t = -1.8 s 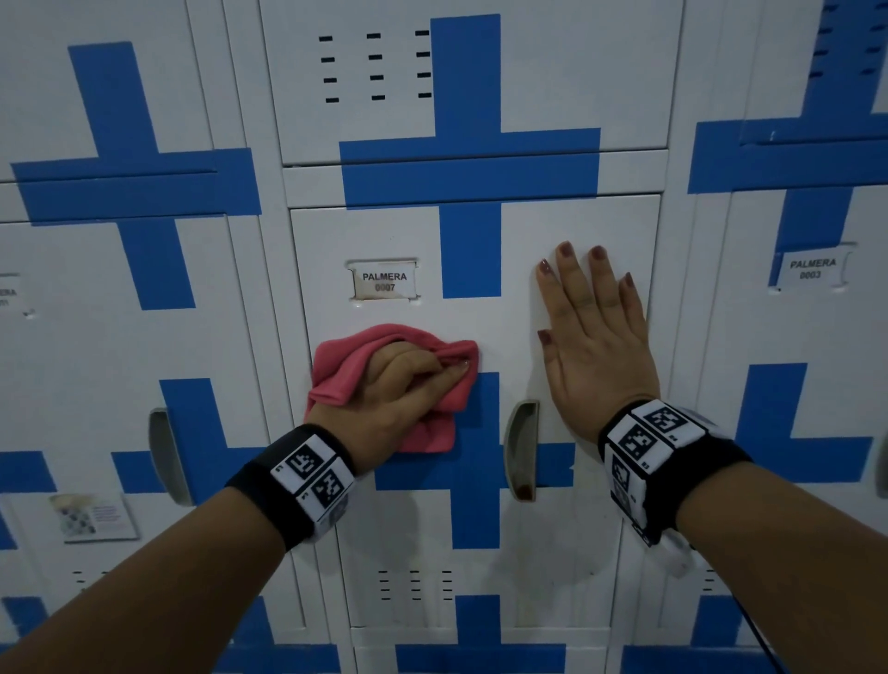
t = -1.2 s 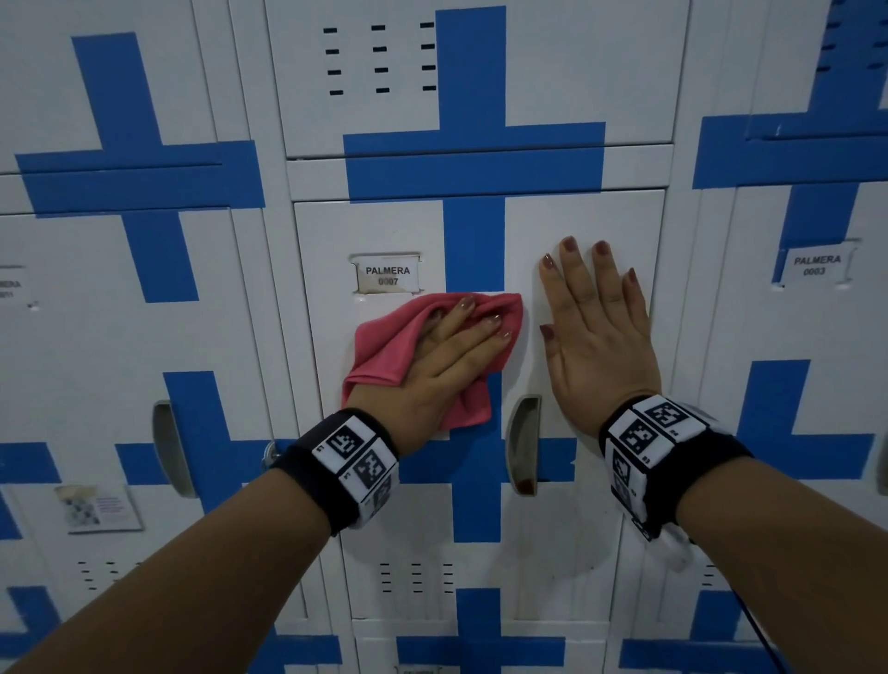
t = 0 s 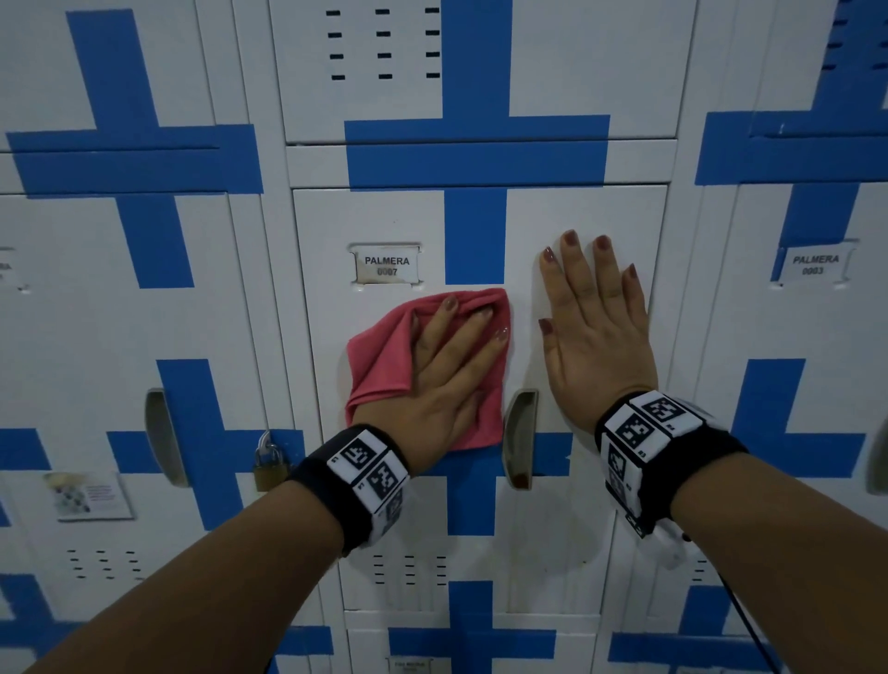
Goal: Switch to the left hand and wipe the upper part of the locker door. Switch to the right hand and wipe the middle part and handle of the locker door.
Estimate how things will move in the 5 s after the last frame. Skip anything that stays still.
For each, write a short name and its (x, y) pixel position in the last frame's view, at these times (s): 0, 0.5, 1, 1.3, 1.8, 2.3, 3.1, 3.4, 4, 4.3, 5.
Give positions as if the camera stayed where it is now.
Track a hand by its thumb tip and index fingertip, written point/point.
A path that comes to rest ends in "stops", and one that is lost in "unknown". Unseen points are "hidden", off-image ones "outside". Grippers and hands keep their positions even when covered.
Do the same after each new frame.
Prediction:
pink cleaning cloth: (427, 364) (424, 394) (428, 364) (433, 395) (388, 430) (524, 548) (685, 377) (629, 360) (628, 410) (620, 347) (629, 373)
left hand: (477, 388)/(494, 330) (451, 423)/(489, 395) (483, 397)/(499, 331) (462, 422)/(504, 385) (447, 444)/(460, 416) (478, 462)/(457, 415) (419, 412)/(410, 338) (407, 405)/(394, 329) stops
right hand: (552, 317)/(554, 249) (554, 319)/(554, 249) (552, 318)/(554, 250) (552, 320)/(554, 250) (557, 338)/(554, 278) (494, 542)/(520, 444) (674, 351)/(699, 283) (576, 391)/(601, 314) (591, 451)/(603, 372) (559, 381)/(580, 305) (596, 416)/(608, 329)

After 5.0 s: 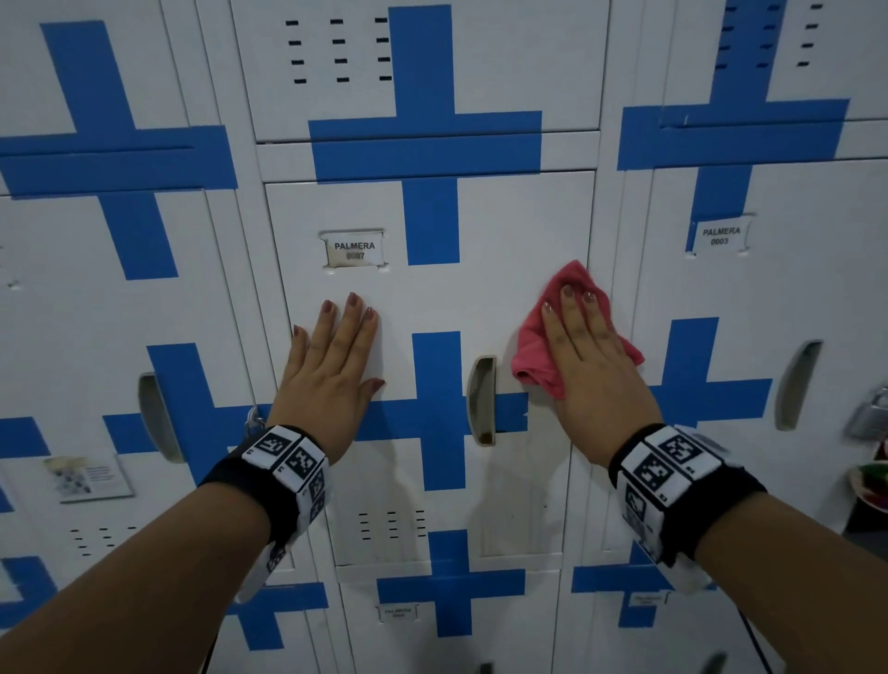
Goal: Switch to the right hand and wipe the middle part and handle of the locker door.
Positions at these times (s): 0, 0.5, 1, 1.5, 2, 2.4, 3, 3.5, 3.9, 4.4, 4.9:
pink cleaning cloth: (572, 336) (519, 338) (572, 344) (550, 395) (558, 391) (556, 431) (544, 397) (562, 454) (530, 417) (495, 406) (516, 452)
right hand: (546, 376)/(552, 300) (507, 383)/(483, 309) (540, 383)/(545, 313) (540, 445)/(512, 376) (536, 432)/(532, 360) (535, 490)/(514, 412) (522, 442)/(507, 369) (553, 516)/(533, 438) (517, 455)/(520, 386) (473, 447)/(457, 385) (510, 489)/(481, 449)

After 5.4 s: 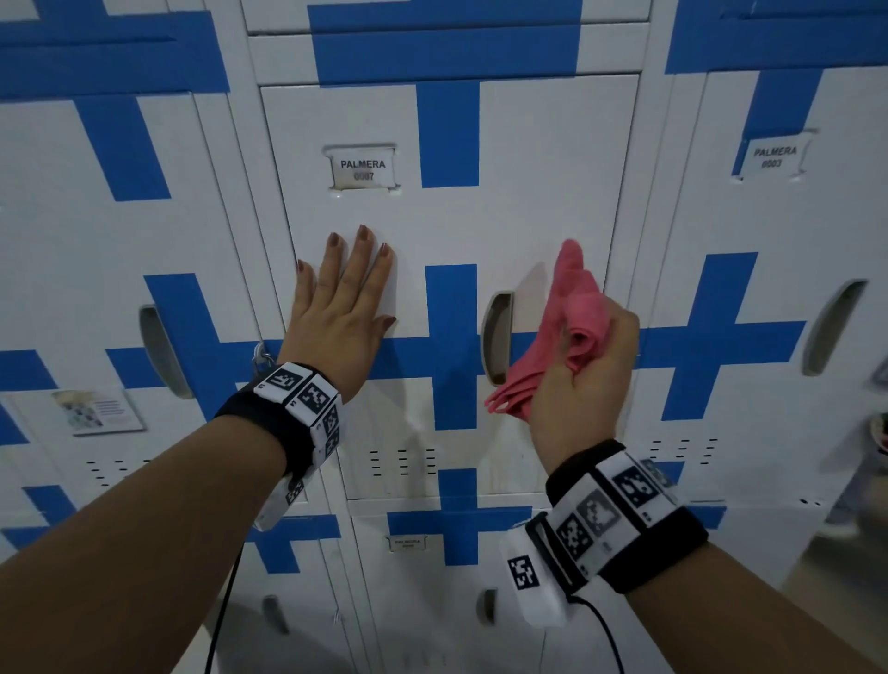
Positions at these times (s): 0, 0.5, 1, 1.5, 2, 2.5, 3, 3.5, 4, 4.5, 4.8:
pink cleaning cloth: (562, 331) (507, 357) (487, 361) (484, 399) (487, 409) (487, 411) (477, 413) (486, 403) (497, 411) (528, 343) (527, 390)
right hand: (563, 336)/(569, 304) (485, 391)/(490, 330) (476, 389)/(476, 305) (480, 413)/(470, 339) (489, 424)/(473, 356) (498, 407)/(477, 368) (484, 434)/(479, 348) (478, 426)/(457, 349) (506, 438)/(479, 365) (509, 375)/(522, 290) (501, 427)/(504, 352)

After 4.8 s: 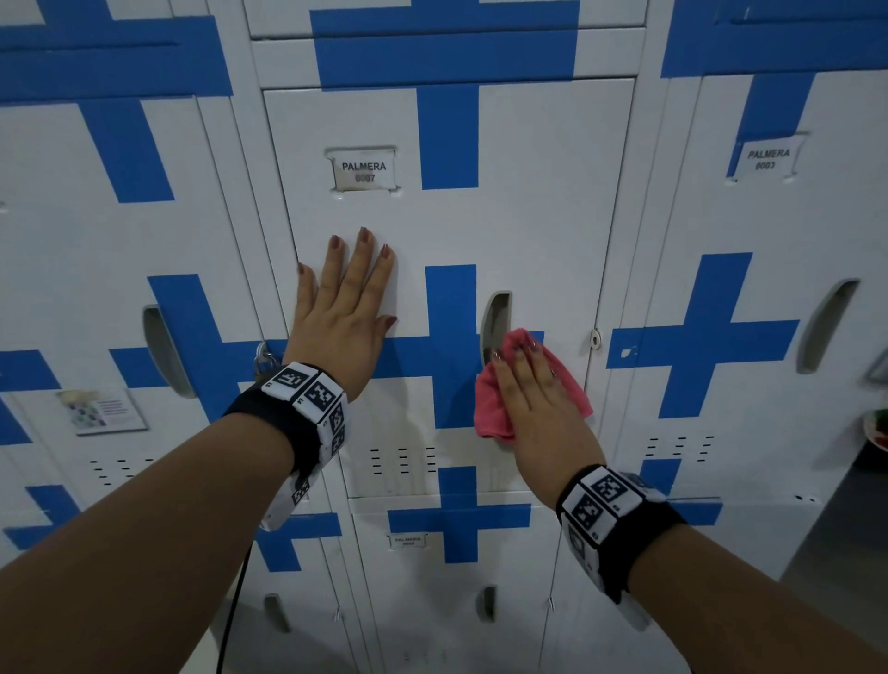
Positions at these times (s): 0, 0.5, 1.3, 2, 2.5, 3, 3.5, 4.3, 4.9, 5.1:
pink cleaning cloth: (526, 389) (531, 422) (515, 382) (497, 406) (499, 409) (486, 407) (492, 429) (473, 383) (519, 462) (526, 481)
left hand: (387, 314)/(379, 249) (387, 313)/(378, 249) (387, 314)/(378, 249) (387, 313)/(377, 248) (388, 313)/(378, 249) (387, 314)/(379, 249) (386, 313)/(376, 249) (386, 314)/(378, 249) (415, 333)/(405, 270) (508, 402)/(510, 344)
right hand: (500, 425)/(503, 351) (514, 459)/(501, 388) (517, 414)/(486, 353) (498, 425)/(463, 371) (521, 419)/(492, 381) (487, 416)/(458, 354) (510, 486)/(482, 403) (477, 417)/(462, 348) (510, 435)/(497, 402) (510, 427)/(495, 417)

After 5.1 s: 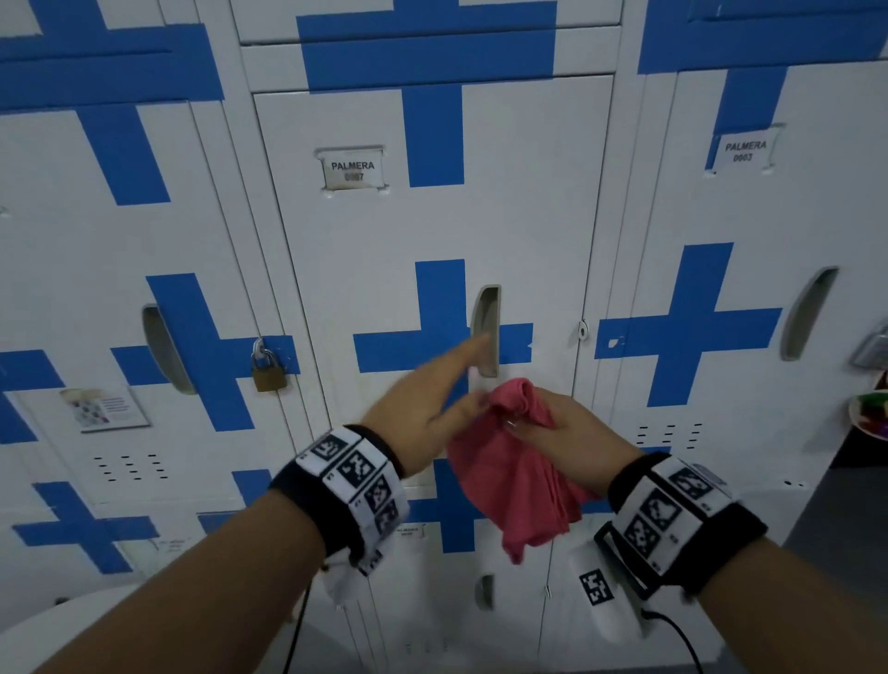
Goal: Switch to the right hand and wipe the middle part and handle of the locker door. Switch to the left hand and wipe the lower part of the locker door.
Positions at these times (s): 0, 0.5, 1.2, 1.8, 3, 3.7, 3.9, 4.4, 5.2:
pink cleaning cloth: (515, 467) (514, 492) (584, 455) (576, 401) (552, 393) (558, 417) (544, 410) (534, 449) (520, 436)
left hand: (494, 390)/(497, 335) (514, 435)/(514, 453) (437, 435)/(427, 404) (394, 487)/(358, 390) (412, 485)/(360, 388) (409, 487)/(359, 389) (414, 474)/(358, 387) stops
right hand: (499, 416)/(485, 407) (522, 464)/(522, 445) (615, 417)/(591, 394) (531, 411)/(564, 364) (506, 412)/(531, 356) (516, 438)/(539, 383) (497, 434)/(515, 374) (506, 483)/(508, 427) (486, 468)/(490, 409)

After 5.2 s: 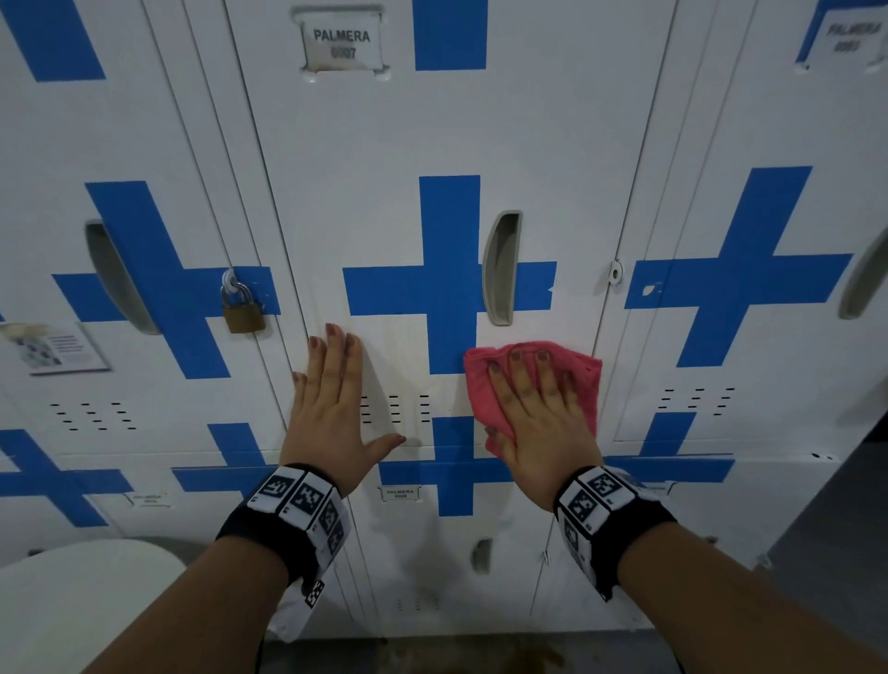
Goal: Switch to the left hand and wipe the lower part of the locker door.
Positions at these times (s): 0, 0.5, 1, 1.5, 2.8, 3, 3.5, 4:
pink cleaning cloth: (531, 395) (565, 396) (534, 375) (546, 399) (271, 310) (327, 295) (330, 326) (359, 281)
left hand: (409, 434)/(348, 332) (407, 436)/(347, 333) (410, 436)/(346, 333) (406, 425)/(349, 334) (276, 314)/(247, 288) (365, 304)/(305, 241) (376, 362)/(373, 292) (411, 312)/(397, 240)
right hand: (492, 429)/(498, 365) (519, 427)/(536, 363) (498, 417)/(496, 344) (533, 463)/(508, 385) (532, 305)/(561, 241) (522, 314)/(549, 242) (537, 328)/(538, 252) (534, 330)/(536, 251)

